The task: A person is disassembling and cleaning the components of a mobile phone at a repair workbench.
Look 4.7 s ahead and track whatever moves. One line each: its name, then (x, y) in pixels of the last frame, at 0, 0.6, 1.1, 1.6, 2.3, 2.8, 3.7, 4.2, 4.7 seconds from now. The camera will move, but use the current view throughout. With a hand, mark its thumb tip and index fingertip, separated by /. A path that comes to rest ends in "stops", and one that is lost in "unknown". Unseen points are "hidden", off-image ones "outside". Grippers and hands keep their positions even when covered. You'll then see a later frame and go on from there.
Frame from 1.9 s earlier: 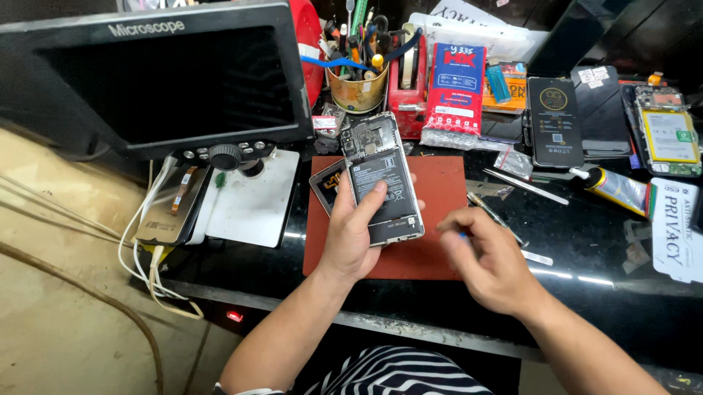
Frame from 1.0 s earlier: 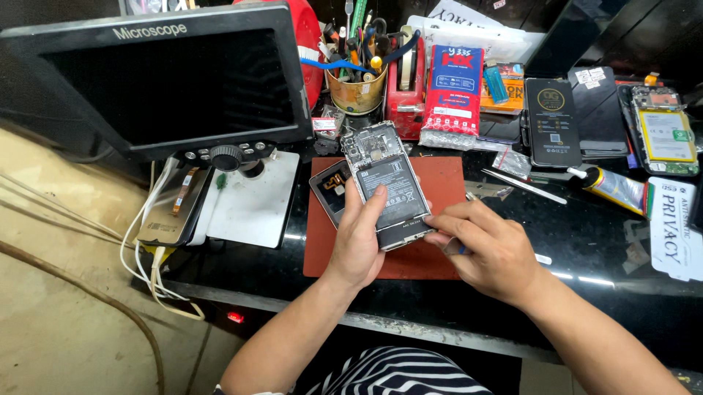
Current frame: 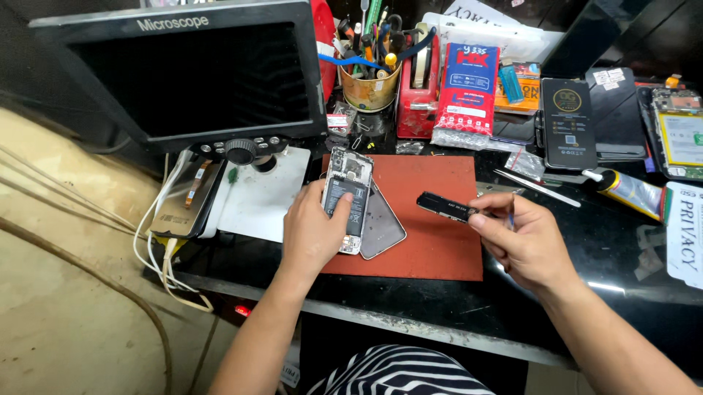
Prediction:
small black speaker module: (445, 207) (448, 204) (431, 204) (432, 216) (442, 230) (428, 231) (362, 222) (373, 235) (376, 231)
flat pry tool with blue and yellow bands: (511, 222) (518, 218) (494, 224) (482, 245) (501, 241) (485, 242) (445, 221) stops
metal precision screwdriver: (511, 212) (511, 212) (511, 212) (511, 212) (511, 212) (511, 212) (506, 210) (458, 252) (438, 251)
left hand: (350, 197)/(333, 186) (398, 215)/(392, 193) (427, 213)/(425, 210) (429, 223)/(426, 205) (444, 239)/(443, 214) (430, 241)/(422, 217) (373, 235)/(369, 211) (383, 246)/(378, 220) (384, 244)/(382, 213)
right hand: (476, 222)/(476, 206) (478, 222)/(481, 207) (453, 228)/(456, 211) (446, 237)/(442, 223) (456, 234)/(448, 231) (441, 236)/(439, 235) (516, 199)/(497, 183) (436, 248)/(421, 231) (416, 250)/(413, 235)

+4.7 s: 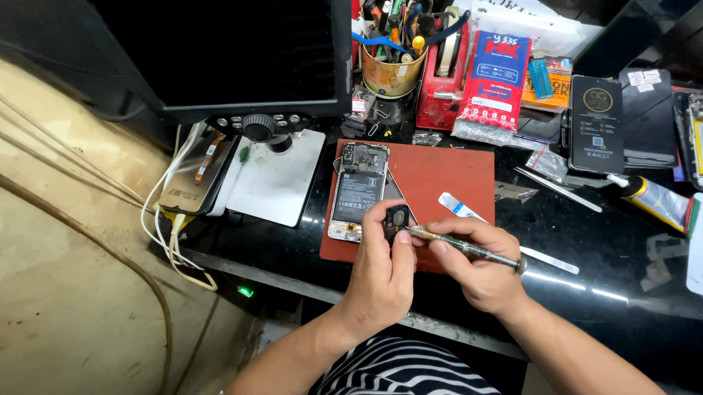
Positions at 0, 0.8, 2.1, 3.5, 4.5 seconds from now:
small black speaker module: (397, 222) (391, 219) (363, 193) (421, 211) (320, 247)
metal precision screwdriver: (466, 247) (450, 245) (528, 224) (518, 195) hidden
left hand: (404, 236)/(404, 203) (393, 230)/(395, 203) (364, 197)/(368, 177) (415, 212)/(401, 196) (313, 253)/(323, 248)
right hand: (434, 244)/(431, 229) (416, 237)/(416, 229) (485, 212)/(485, 200) (531, 222)/(514, 205) (425, 112)/(426, 102)

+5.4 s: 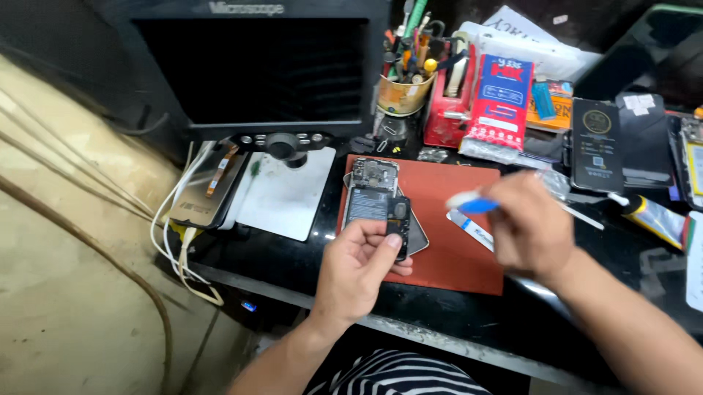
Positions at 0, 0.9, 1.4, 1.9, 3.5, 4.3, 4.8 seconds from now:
small black speaker module: (399, 225) (466, 232) (402, 213) (426, 211) (496, 205) (462, 190) (464, 183)
blue toothbrush: (489, 204) (523, 232) (500, 209) (508, 203) (544, 200) (538, 194) (503, 206)
left hand: (397, 240)/(394, 233) (461, 248)/(461, 238) (393, 221)/(392, 211) (423, 228)/(418, 224) unknown
right hand: (496, 198)/(480, 193) (528, 229)/(512, 216) (510, 223)/(498, 209) (504, 213)/(489, 199) (513, 198)/(508, 199) (517, 196)/(501, 179) (512, 200)/(496, 181)

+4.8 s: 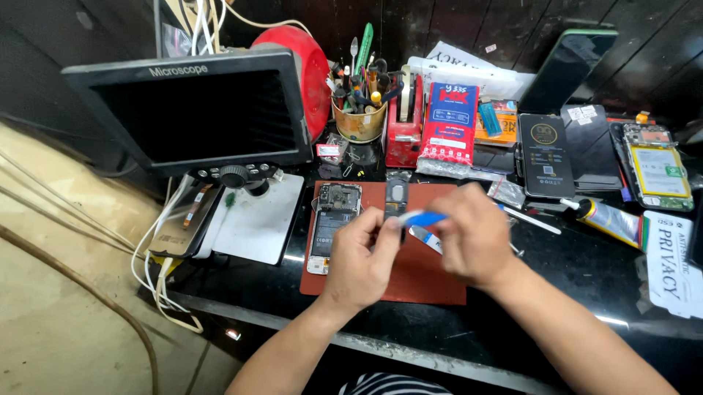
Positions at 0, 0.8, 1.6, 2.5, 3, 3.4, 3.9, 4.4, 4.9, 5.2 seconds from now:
small black speaker module: (395, 200) (419, 220) (389, 231) (378, 228) (383, 239) (379, 239) (352, 207) (372, 213) (388, 258) (402, 224)
blue toothbrush: (437, 218) (461, 274) (424, 236) (429, 225) (423, 221) (424, 220) (451, 231) (432, 242) (421, 244) (424, 217)
left hand: (392, 223)/(397, 245) (425, 259)/(399, 183) (386, 273)/(382, 186) (361, 262)/(383, 188) (378, 272)/(393, 196) (373, 268)/(391, 196) (310, 219)/(359, 189) (335, 230)/(377, 193) (364, 268)/(394, 208) (352, 244)/(354, 216)
right hand: (446, 213)/(434, 196) (437, 238)/(431, 232) (437, 231)/(419, 231) (433, 238)/(413, 243) (424, 240)/(415, 248) (434, 244)/(425, 250) (448, 230)/(428, 224) (428, 249)/(413, 244) (401, 270)/(395, 235) (406, 247)/(415, 227)

